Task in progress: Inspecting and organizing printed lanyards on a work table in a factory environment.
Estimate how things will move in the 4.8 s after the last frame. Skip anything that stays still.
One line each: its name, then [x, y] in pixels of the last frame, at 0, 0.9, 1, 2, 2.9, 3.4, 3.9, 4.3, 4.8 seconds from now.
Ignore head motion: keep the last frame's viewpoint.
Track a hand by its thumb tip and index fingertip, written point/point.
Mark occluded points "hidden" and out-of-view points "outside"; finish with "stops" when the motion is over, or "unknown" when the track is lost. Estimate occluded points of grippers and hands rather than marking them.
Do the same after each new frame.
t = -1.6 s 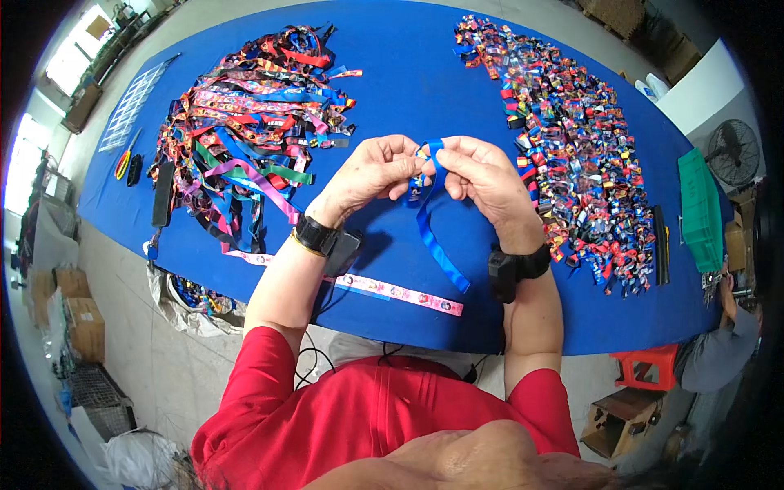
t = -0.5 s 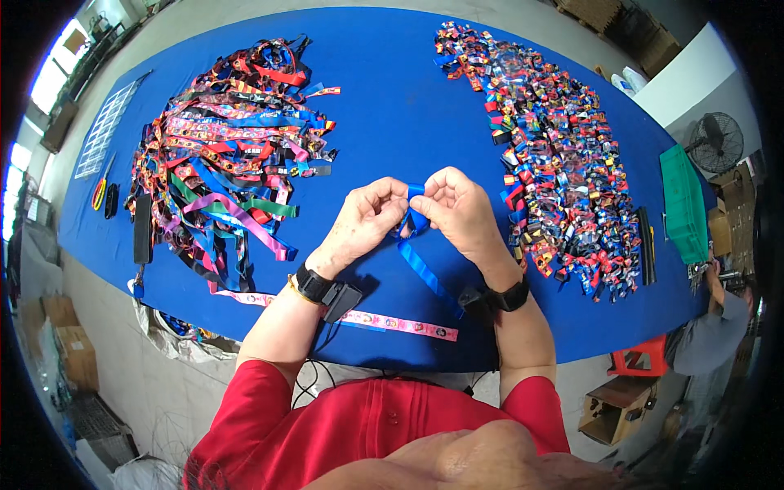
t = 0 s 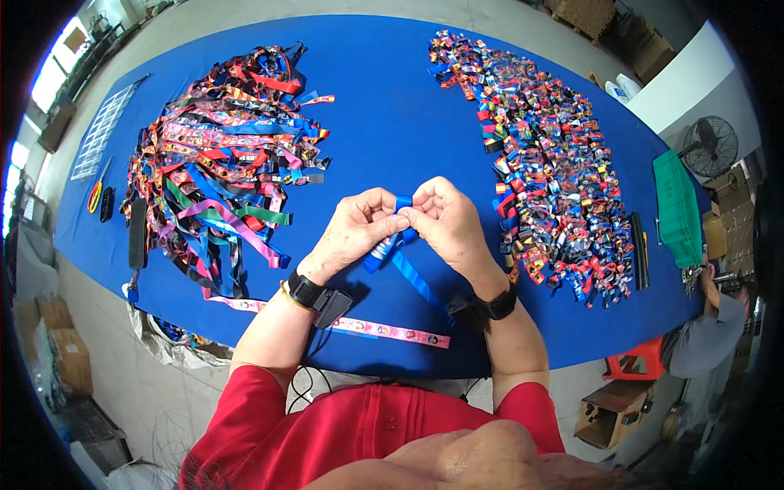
blue printed lanyard strap: [399, 223] [398, 206] [398, 207] [391, 205] [386, 218] [389, 219] [400, 213] [401, 214] [421, 199]
left hand: [405, 220]/[400, 215] [381, 203]/[381, 200] [381, 201]/[382, 200] [394, 211]/[388, 207] [388, 206]/[397, 195] [389, 202]/[388, 195] [393, 198]/[395, 193] [397, 202]/[397, 198] [421, 187]/[422, 184]
right hand: [404, 210]/[417, 204] [416, 207]/[415, 207] [417, 207]/[416, 207] [404, 210]/[413, 201] [393, 212]/[403, 214] [395, 209]/[405, 211] [409, 199]/[413, 187] [406, 201]/[412, 192] [431, 185]/[436, 175]

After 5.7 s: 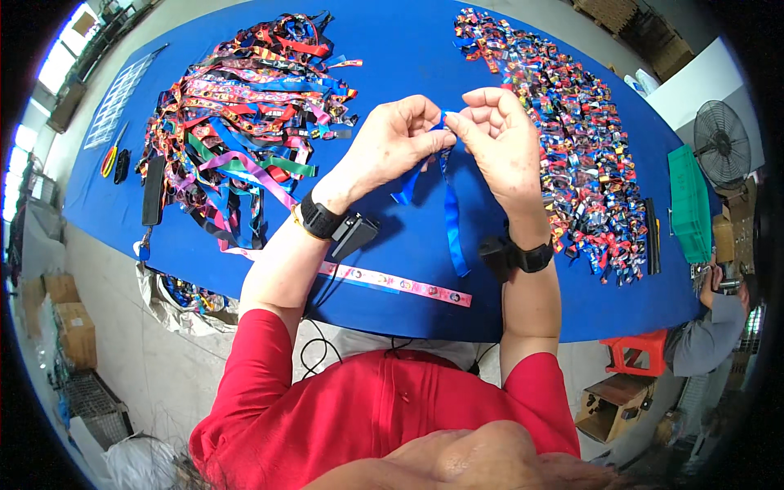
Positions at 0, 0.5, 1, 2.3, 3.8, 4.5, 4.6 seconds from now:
blue printed lanyard strap: [443, 149] [455, 149] [458, 155] [428, 110] [437, 125] [445, 122] [447, 122]
left hand: [448, 136]/[441, 134] [459, 131]/[446, 142] [463, 142]/[446, 154] [397, 76]/[416, 87] [422, 105]/[421, 115] [441, 108]/[435, 120] [444, 109]/[438, 122]
right hand: [452, 118]/[467, 100] [463, 119]/[462, 115] [471, 118]/[464, 121] [446, 146]/[447, 123] [468, 143]/[463, 109] [470, 128]/[455, 112] [470, 125]/[455, 113]

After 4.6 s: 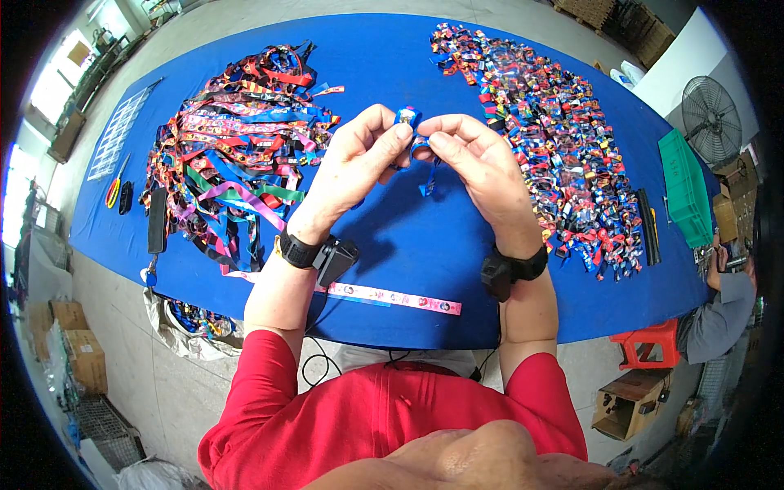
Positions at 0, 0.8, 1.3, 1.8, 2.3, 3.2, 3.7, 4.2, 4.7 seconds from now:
blue printed lanyard strap: [414, 140] [415, 148] [412, 143] [414, 145] [409, 146] [399, 132] [409, 148] [411, 151] [413, 144]
left hand: [409, 128]/[407, 140] [414, 139]/[406, 154] [409, 132]/[399, 146] [416, 142]/[404, 152] [413, 143]/[397, 149] [399, 126]/[383, 135] [400, 127]/[387, 135] [405, 139]/[394, 144] [406, 127]/[399, 133]
right hand: [435, 140]/[422, 130] [430, 146]/[427, 128] [428, 147]/[427, 128] [424, 148]/[427, 134] [419, 155]/[422, 143] [408, 162]/[410, 134] [427, 143]/[422, 136] [425, 143]/[414, 144] [430, 137]/[424, 136]

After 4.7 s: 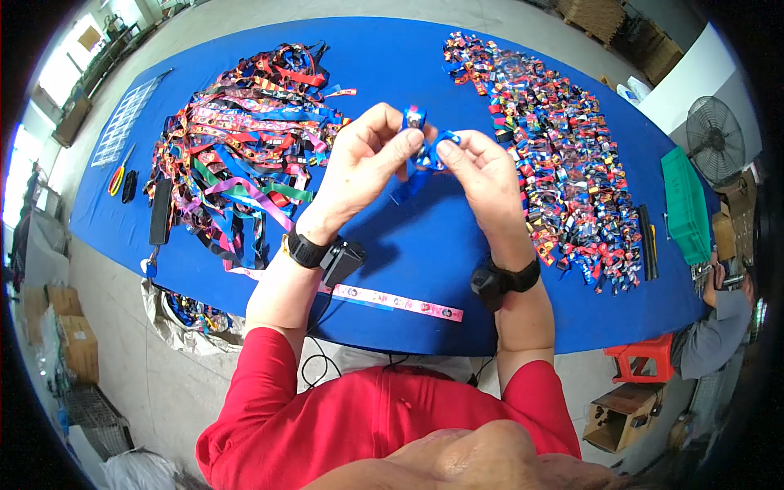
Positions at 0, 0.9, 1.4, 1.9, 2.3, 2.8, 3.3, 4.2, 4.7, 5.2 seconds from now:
blue printed lanyard strap: [425, 152] [415, 134] [422, 151] [428, 161] [428, 157] [416, 151] [412, 148] [421, 147] [417, 140] [410, 129]
left hand: [420, 134]/[413, 140] [391, 114]/[404, 110] [400, 125]/[413, 124] [415, 155]/[418, 157] [417, 161]/[422, 158] [411, 149]/[415, 149] [405, 141]/[411, 137] [402, 128]/[407, 127] [391, 120]/[393, 116] [383, 112]/[391, 100]
right hand: [442, 145]/[436, 144] [455, 133]/[452, 130] [453, 133]/[445, 134] [450, 136]/[447, 134] [450, 136]/[446, 132] [444, 138]/[430, 126] [431, 152]/[423, 149] [447, 138]/[447, 132] [454, 131]/[453, 124] [455, 133]/[453, 125]

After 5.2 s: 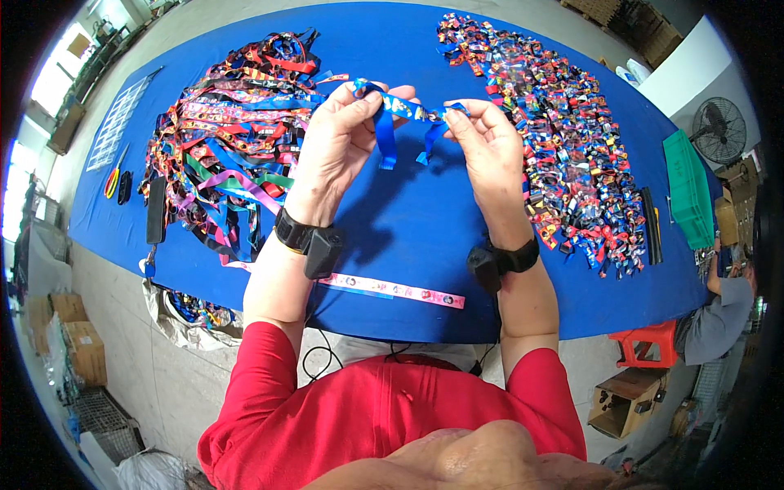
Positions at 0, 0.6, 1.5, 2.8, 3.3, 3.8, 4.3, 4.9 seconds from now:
blue printed lanyard strap: [404, 110] [401, 125] [412, 138] [421, 145] [418, 139] [424, 151] [430, 157] [426, 131]
left hand: [376, 94]/[383, 81] [388, 104]/[401, 97] [401, 114]/[384, 110] [422, 131]/[424, 126] [419, 126]/[418, 119] [429, 145]/[427, 135] [436, 152]/[435, 143] [419, 124]/[412, 117]
right hand: [452, 114]/[450, 106] [443, 120]/[441, 108] [440, 122]/[448, 103] [435, 126]/[435, 111] [430, 130]/[428, 132] [436, 124]/[425, 137] [439, 122]/[427, 131] [440, 120]/[439, 119]

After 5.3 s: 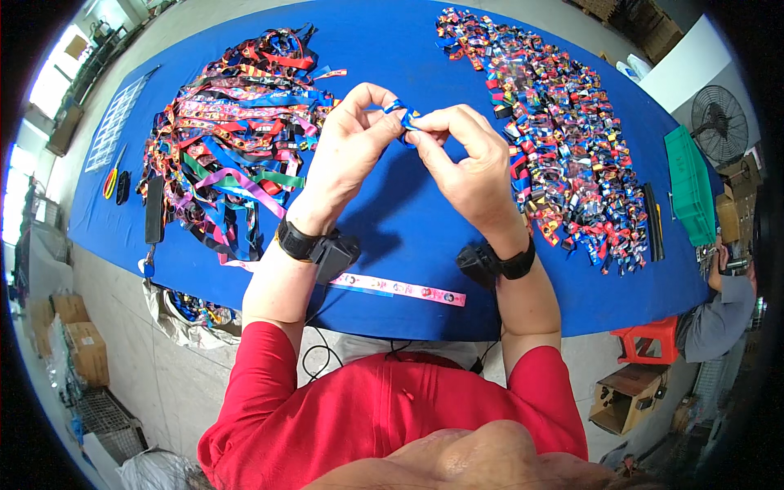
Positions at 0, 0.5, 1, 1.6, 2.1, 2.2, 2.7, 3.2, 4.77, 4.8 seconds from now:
blue printed lanyard strap: [407, 121] [408, 119] [412, 119] [428, 131] [438, 131] [438, 132] [439, 130] [434, 131] [419, 129] [420, 129]
left hand: [403, 114]/[399, 106] [408, 117]/[401, 110] [414, 133]/[402, 122] [422, 146]/[412, 137] [423, 145]/[417, 132] [423, 146]/[418, 132] [420, 143]/[415, 128] [417, 142]/[414, 129] [416, 135]/[400, 131] [416, 135]/[399, 130]
right hand: [420, 136]/[424, 129] [429, 136]/[428, 130] [431, 135]/[430, 105] [439, 144]/[432, 120] [442, 142]/[442, 135] [444, 144]/[442, 139] [441, 138]/[439, 126] [439, 138]/[442, 131] [425, 147]/[423, 143] [425, 146]/[422, 143]

